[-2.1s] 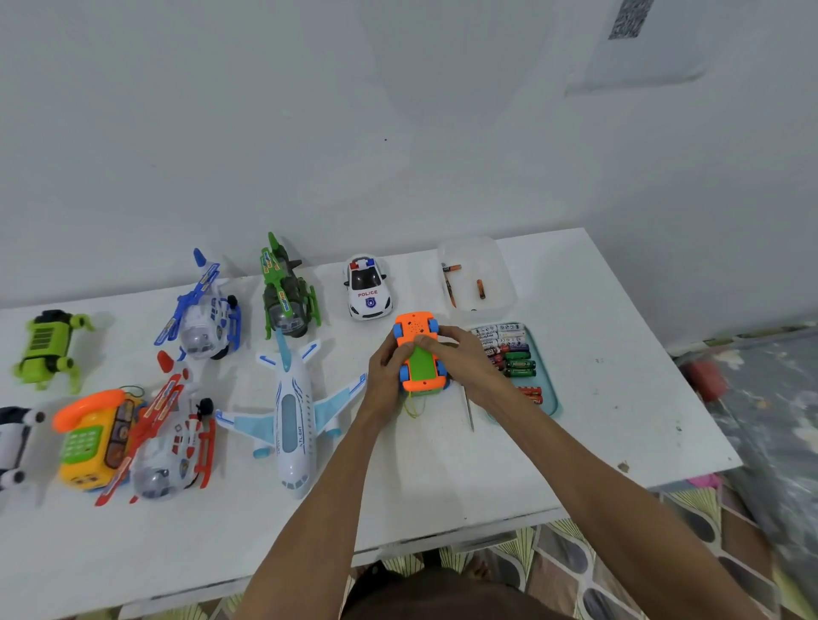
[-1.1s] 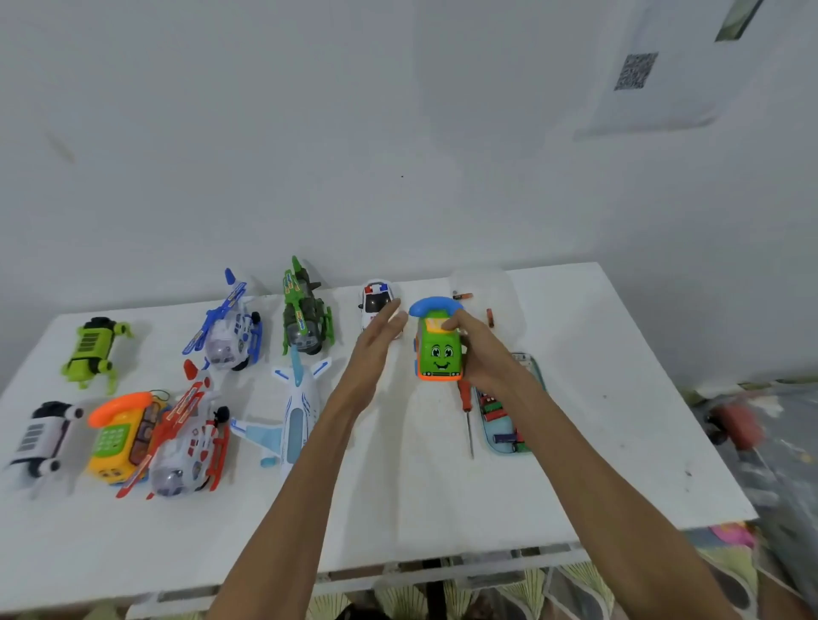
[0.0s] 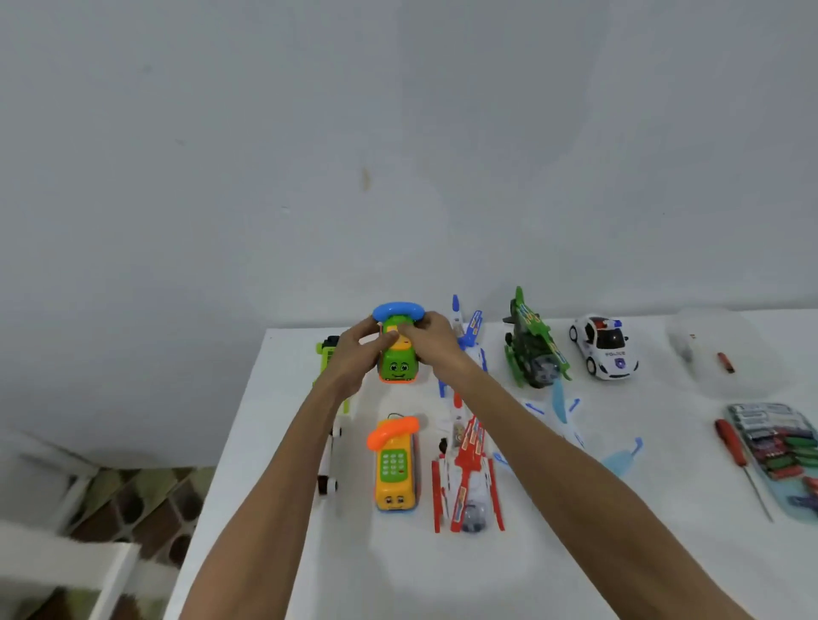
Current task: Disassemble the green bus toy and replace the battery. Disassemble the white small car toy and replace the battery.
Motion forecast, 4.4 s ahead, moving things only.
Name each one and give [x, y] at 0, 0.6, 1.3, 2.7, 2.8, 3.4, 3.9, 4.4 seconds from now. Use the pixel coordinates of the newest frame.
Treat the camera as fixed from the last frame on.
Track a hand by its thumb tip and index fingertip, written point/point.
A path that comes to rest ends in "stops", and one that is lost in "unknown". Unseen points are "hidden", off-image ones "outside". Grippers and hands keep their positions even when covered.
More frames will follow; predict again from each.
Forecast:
green bus toy with blue handset: [397, 345] [394, 375] stops
white and black small car toy: [329, 463] [329, 463] [316, 459] [636, 417] [676, 421] [714, 448] [698, 460] [698, 461]
white battery cover: hidden hidden [299, 461] [664, 424] [713, 425] [745, 437] [736, 453] [730, 452]
left hand: [397, 331]/[390, 314] [388, 367]/[364, 344] [296, 422]/[301, 400] [625, 422]/[629, 411] [672, 428]/[668, 419] [716, 451]/[731, 450] [732, 468]/[710, 455] [726, 463]/[695, 447]
right hand: [396, 324]/[405, 323] [402, 362]/[413, 349] [311, 431]/[331, 404] [651, 425]/[669, 403] [698, 429]/[713, 409] [740, 442]/[749, 437] [724, 474]/[719, 453] [723, 474]/[716, 447]

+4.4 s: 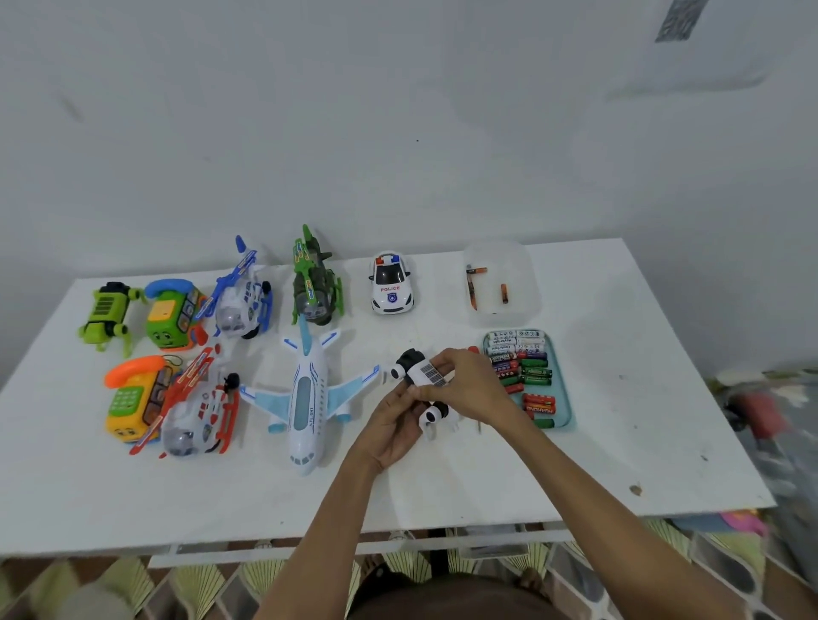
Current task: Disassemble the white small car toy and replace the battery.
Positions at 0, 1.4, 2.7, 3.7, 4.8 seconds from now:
white battery cover: [428, 373] [425, 339] stops
red-handled screwdriver: [476, 358] [475, 383] [449, 321] [450, 317] [433, 357]
right hand: [410, 392]/[429, 370] [468, 351]/[479, 348] [454, 318]/[454, 307] [453, 304]/[454, 300] [415, 366]/[430, 360]

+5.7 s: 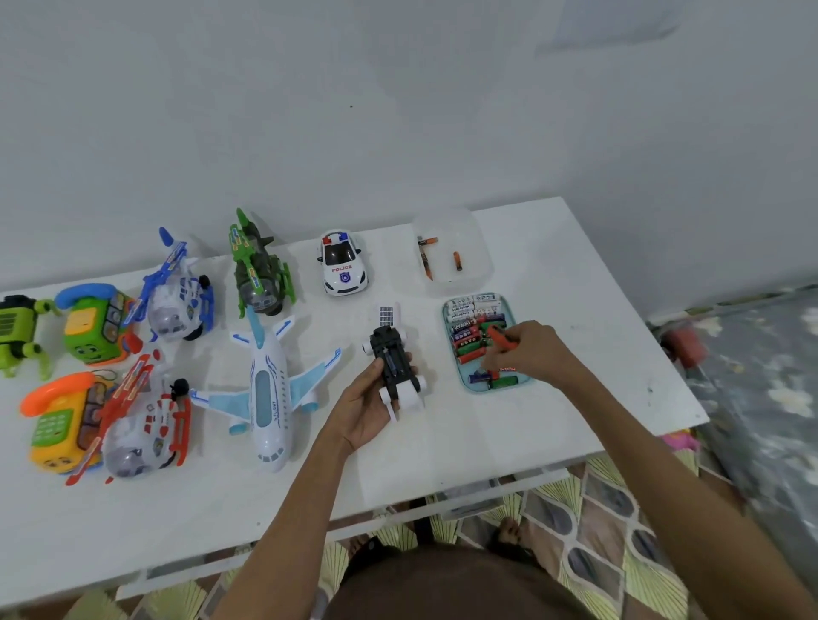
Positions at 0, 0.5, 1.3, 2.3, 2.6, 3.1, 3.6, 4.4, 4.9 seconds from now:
red-handled screwdriver: [502, 340] [493, 358] [446, 304] [428, 330] [425, 337] [423, 354] [439, 354] [429, 328] [483, 358]
right hand: [486, 367]/[494, 363] [489, 373]/[505, 375] [440, 292]/[446, 307] [415, 328]/[424, 330] [408, 338]/[417, 339] [402, 356]/[409, 349] [420, 348]/[424, 349] [415, 349]/[429, 353] [484, 384]/[494, 368]

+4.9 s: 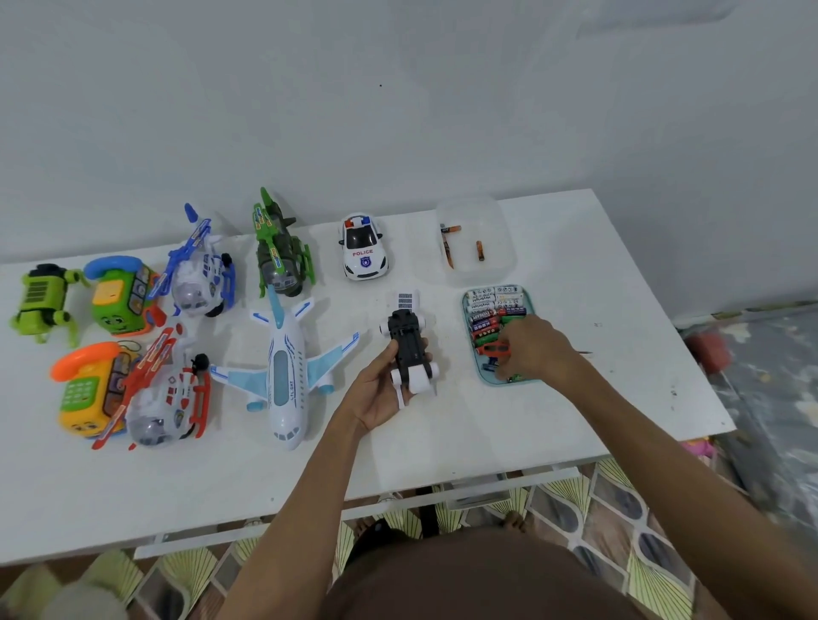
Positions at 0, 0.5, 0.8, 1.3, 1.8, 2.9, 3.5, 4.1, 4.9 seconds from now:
white and black small car toy: [409, 349] [408, 348] [408, 349] [411, 334] stops
red-handled screwdriver: [501, 350] [465, 336] [446, 330] [475, 375] stops
copper and black battery: [479, 251] [479, 251] [479, 251] [479, 251] hidden [410, 323] [413, 330] [410, 324] hidden
copper and black battery: [449, 257] [449, 257] [449, 257] [449, 257] [449, 257] [449, 257] [449, 257] [449, 248] [402, 324]
left hand: [407, 344]/[427, 343] [407, 343]/[425, 341] [406, 343]/[424, 342] [411, 328]/[429, 328] [405, 322]/[425, 322] [402, 330]/[421, 327] [410, 327]/[426, 327] [406, 323]/[427, 323] [399, 329]/[418, 326]
right hand: [500, 377]/[512, 361] [467, 346]/[473, 347] [447, 333]/[456, 323] [453, 297]/[460, 296] [488, 251]/[478, 242] [407, 317]/[406, 310] [437, 279]/[433, 282] [452, 257]/[454, 251] [407, 322]/[405, 315]

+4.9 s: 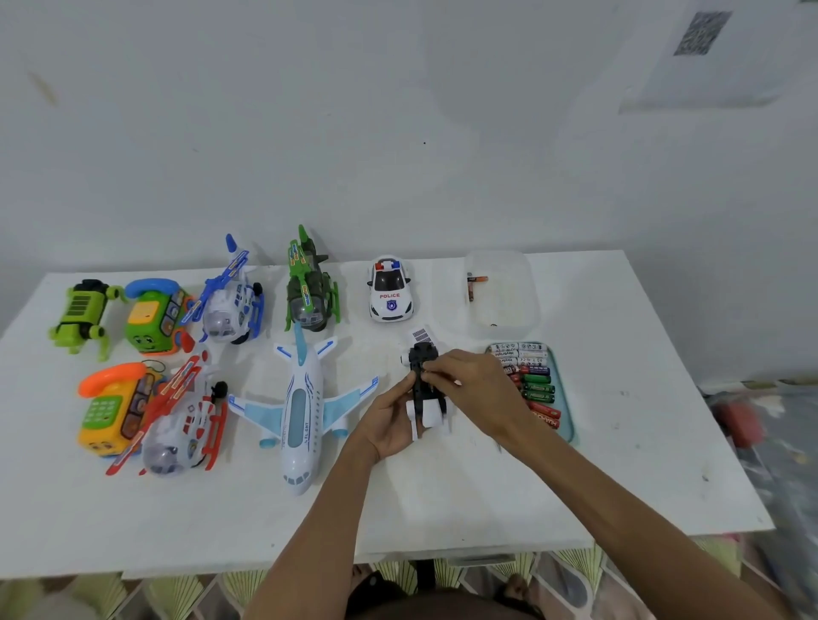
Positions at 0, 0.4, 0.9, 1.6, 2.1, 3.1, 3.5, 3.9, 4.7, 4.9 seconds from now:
white and black small car toy: [427, 382] [426, 384] [412, 381] [411, 390] [407, 389] [420, 373] [421, 378] [436, 367] [439, 347] [395, 335]
white battery cover: [422, 336] [422, 336] [426, 340] [439, 348] [440, 349] [429, 369] [427, 373] [439, 362] [441, 342] [398, 326]
copper and black battery: [423, 376] [415, 376] [406, 376] hidden hidden hidden hidden hidden hidden hidden
left hand: [419, 378]/[439, 378] [423, 375]/[443, 374] [412, 373]/[429, 367] [419, 382]/[435, 379] [416, 380]/[432, 370] [422, 374]/[421, 350] [424, 376]/[426, 358] [430, 358]/[432, 358] [430, 334]/[436, 332] [392, 321]/[397, 311]
right hand: [429, 374]/[427, 367] [419, 388]/[429, 379] [434, 363]/[439, 345] [432, 366]/[436, 349] [446, 367]/[440, 340] [436, 389]/[431, 357] [432, 380]/[429, 370] [440, 356]/[437, 352] [446, 336]/[450, 325] [403, 316]/[416, 303]

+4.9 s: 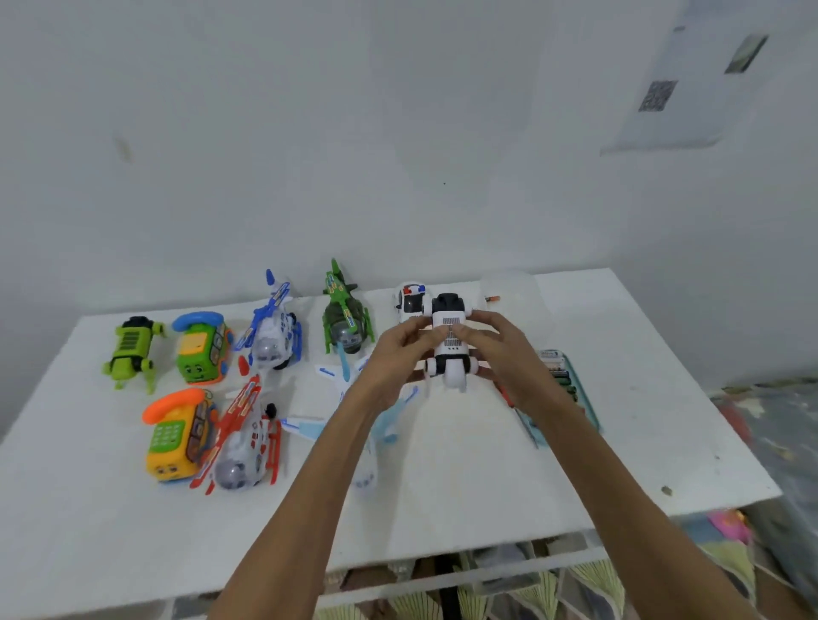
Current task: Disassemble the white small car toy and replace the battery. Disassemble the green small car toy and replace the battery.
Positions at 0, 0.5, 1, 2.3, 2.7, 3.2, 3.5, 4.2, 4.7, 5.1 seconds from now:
white and black small car toy: [449, 339] [149, 348] [38, 423] [79, 450] stops
white battery cover: [449, 332] [144, 343] [31, 416] [73, 444] stops
lime green small car toy: [133, 349] [133, 349] [133, 349] [120, 349] [132, 303] [335, 339] [438, 352] [471, 392] [465, 395] [460, 396]
lime green battery cover: [130, 341] [130, 341] [130, 341] [118, 339] [132, 296] [338, 328] [442, 339] [474, 381] [469, 380] [477, 342]
left hand: [445, 327]/[445, 320] [139, 339]/[138, 313] [24, 409]/[23, 393] [97, 352]/[100, 359] [100, 312]/[123, 308] [314, 343]/[333, 346] [424, 354]/[440, 354] [470, 389]/[472, 389] [455, 397]/[462, 391] [464, 390]/[474, 383]
right hand: [456, 321]/[461, 312] [145, 332]/[174, 316] [33, 403]/[73, 392] [104, 350]/[117, 362] [97, 311]/[130, 298] [315, 345]/[337, 332] [413, 351]/[435, 349] [469, 395]/[473, 391] [465, 392]/[476, 388] [467, 353]/[489, 337]

